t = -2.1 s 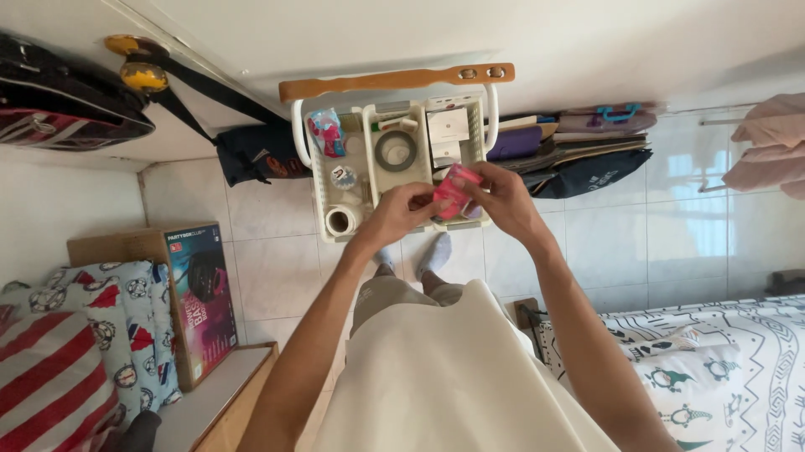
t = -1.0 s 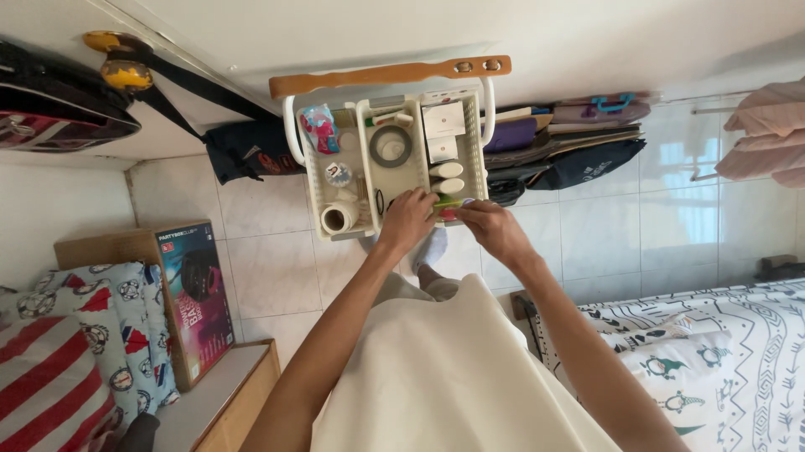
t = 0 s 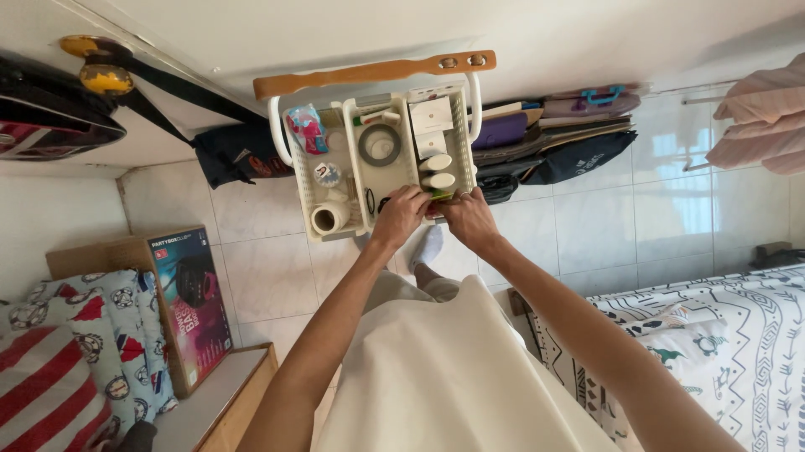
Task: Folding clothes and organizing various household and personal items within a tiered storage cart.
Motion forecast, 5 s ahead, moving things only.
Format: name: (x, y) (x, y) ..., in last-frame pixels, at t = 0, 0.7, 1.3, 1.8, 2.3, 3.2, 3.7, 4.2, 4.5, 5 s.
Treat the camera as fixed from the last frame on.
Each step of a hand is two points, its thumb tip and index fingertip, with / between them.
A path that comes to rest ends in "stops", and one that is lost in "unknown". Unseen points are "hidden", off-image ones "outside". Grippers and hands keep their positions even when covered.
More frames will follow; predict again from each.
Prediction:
left hand: (426, 206)/(428, 197) (424, 205)/(425, 193) (431, 204)/(430, 195) (430, 205)/(418, 182) (432, 204)/(414, 179) (425, 205)/(417, 182) (422, 199)/(409, 188) (406, 202)/(400, 189) (387, 176)/(384, 156) (387, 179)/(384, 156)
right hand: (449, 213)/(435, 213) (435, 216)/(433, 213) (434, 184)/(451, 167) (424, 184)/(437, 174) (423, 185)/(436, 173) (424, 192)/(421, 179) (426, 197)/(433, 166) (437, 191)/(457, 156) (423, 131)/(424, 118) (440, 141)/(450, 128)

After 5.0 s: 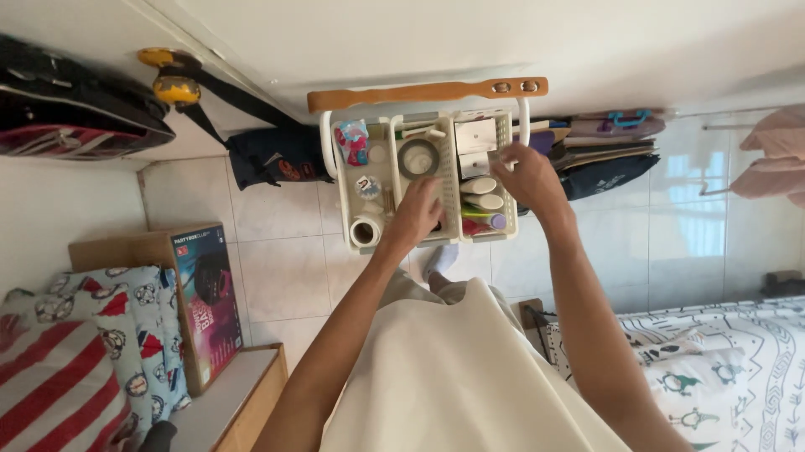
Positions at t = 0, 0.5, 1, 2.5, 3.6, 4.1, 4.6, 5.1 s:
pink tube: (472, 227) (472, 227) (474, 227) (432, 191) (432, 201) (437, 203) (436, 207) (433, 199)
peach tube with yellow marking: hidden hidden hidden (500, 194) (473, 230) stops
left hand: (435, 200)/(434, 177) (471, 221)/(472, 214) (471, 219)/(470, 210) (447, 201)/(443, 197) (450, 210)/(449, 208) (456, 212)/(458, 208) (457, 219)/(457, 214) (451, 207)/(452, 203)
right hand: (495, 167)/(503, 154) (502, 217)/(511, 201) (505, 241)/(477, 233) (532, 189)/(527, 186) (482, 220)/(481, 224) (507, 202)/(512, 191) (496, 187)/(487, 191) (491, 174)/(476, 176)

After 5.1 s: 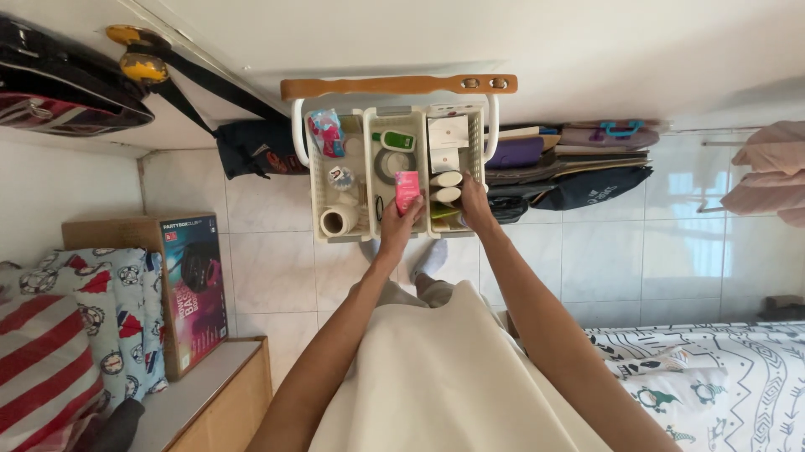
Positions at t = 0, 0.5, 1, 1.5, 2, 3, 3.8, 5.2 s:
pink tube: (406, 191) (403, 197) (400, 196) (403, 199) (398, 200) (325, 163) (408, 147) (417, 225)
green and white lotion bottle: (396, 141) (396, 141) (396, 141) (396, 141) (396, 141) (373, 128) (452, 165) (491, 228)
left hand: (418, 197)/(420, 194) (416, 202)/(419, 196) (416, 198)/(419, 197) (419, 203)/(421, 199) (411, 205)/(413, 202) (324, 164)/(339, 164) (426, 163)/(421, 158) (421, 224)/(425, 220)
right hand: (466, 170)/(452, 172) (470, 208)/(459, 203) (453, 218)/(458, 206) (453, 221)/(453, 214) (465, 220)/(469, 203) (388, 140)/(390, 140) (473, 173)/(467, 166) (491, 219)/(489, 201)

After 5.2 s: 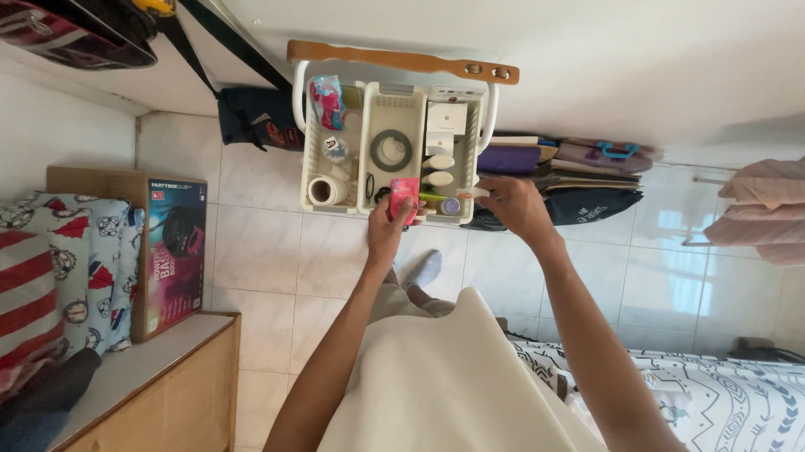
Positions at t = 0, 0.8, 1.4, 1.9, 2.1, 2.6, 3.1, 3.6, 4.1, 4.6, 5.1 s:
pink tube: (404, 200) (399, 199) (411, 196) (418, 191) (441, 203) (471, 201) (465, 192) (450, 192) stops
green and white lotion bottle: (473, 192) (455, 194) (457, 190) (460, 184) (459, 178) (454, 153) (454, 153) (454, 153) (454, 153) (453, 120) hidden
left hand: (408, 198)/(412, 197) (402, 199)/(408, 196) (417, 198)/(421, 190) (422, 193)/(424, 190) (445, 210)/(449, 205) (452, 232)/(442, 208) (457, 226)/(449, 199) (454, 229)/(445, 200) (450, 231)/(437, 199) (447, 231)/(441, 204) (431, 191)/(422, 176)
right hand: (477, 201)/(477, 183) (455, 206)/(454, 193) (456, 206)/(454, 191) (459, 210)/(460, 187) (467, 200)/(466, 186) (484, 200)/(480, 191) (481, 195)/(476, 183) (463, 194)/(458, 189) (463, 194)/(457, 187) (463, 167)/(468, 161) (458, 165)/(466, 159)

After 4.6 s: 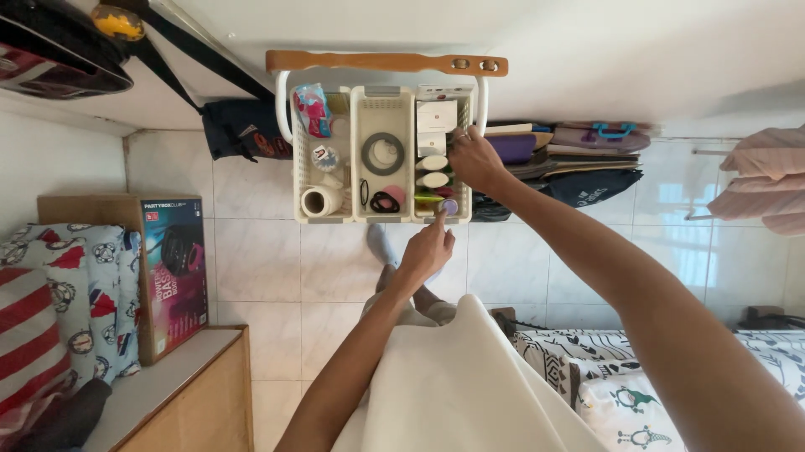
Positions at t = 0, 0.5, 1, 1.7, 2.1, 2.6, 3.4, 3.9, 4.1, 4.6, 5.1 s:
green and white lotion bottle: (450, 141) hidden hidden hidden hidden hidden hidden (468, 229) (480, 250) hidden hidden
left hand: (450, 234)/(441, 206) (430, 197)/(420, 182) (433, 198)/(411, 173) (431, 205)/(412, 178) (428, 207)/(411, 187) (463, 224)/(450, 197) (467, 211)/(451, 200) (463, 213)/(446, 199) (463, 217)/(447, 195) (464, 218)/(448, 194) (459, 224)/(446, 203)
right hand: (460, 167)/(466, 160) (455, 164)/(463, 157) (451, 167)/(457, 156) (461, 172)/(464, 164) (460, 186)/(467, 187) (458, 187)/(457, 180) (468, 200)/(461, 195) (469, 201)/(465, 193) (475, 191)/(470, 188) (454, 179)/(462, 171) (450, 197)/(458, 183)

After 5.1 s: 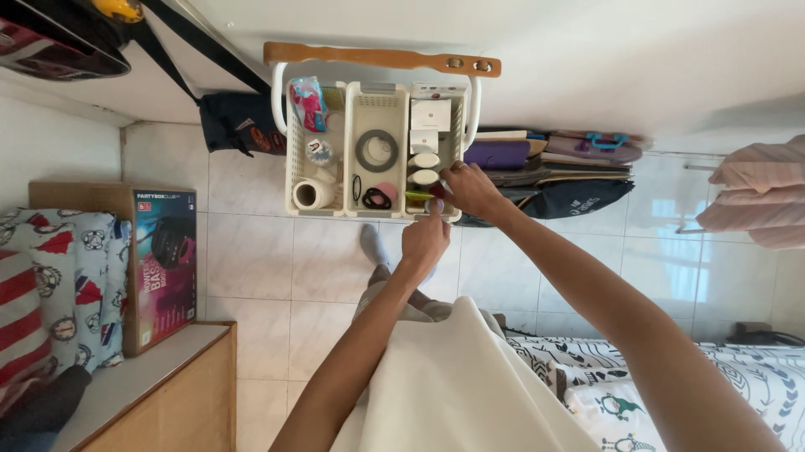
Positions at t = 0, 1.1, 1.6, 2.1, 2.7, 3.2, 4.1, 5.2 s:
white paper roll: (311, 193) (311, 193) (311, 193) (313, 189) (325, 181) (333, 166) (340, 107) (376, 135)
left hand: (446, 221)/(434, 200) (441, 216)/(428, 206) (409, 200)/(404, 194) (314, 190)/(300, 170) (319, 195)/(314, 180) (330, 183)/(301, 145) (280, 89)/(301, 97) (295, 98)/(293, 83)
right hand: (438, 193)/(447, 180) (439, 180)/(453, 175) (452, 159)/(454, 154) (368, 176)/(368, 168) (347, 175)/(347, 168) (350, 165)/(363, 148) (333, 154)/(332, 21) (350, 132)/(381, 105)

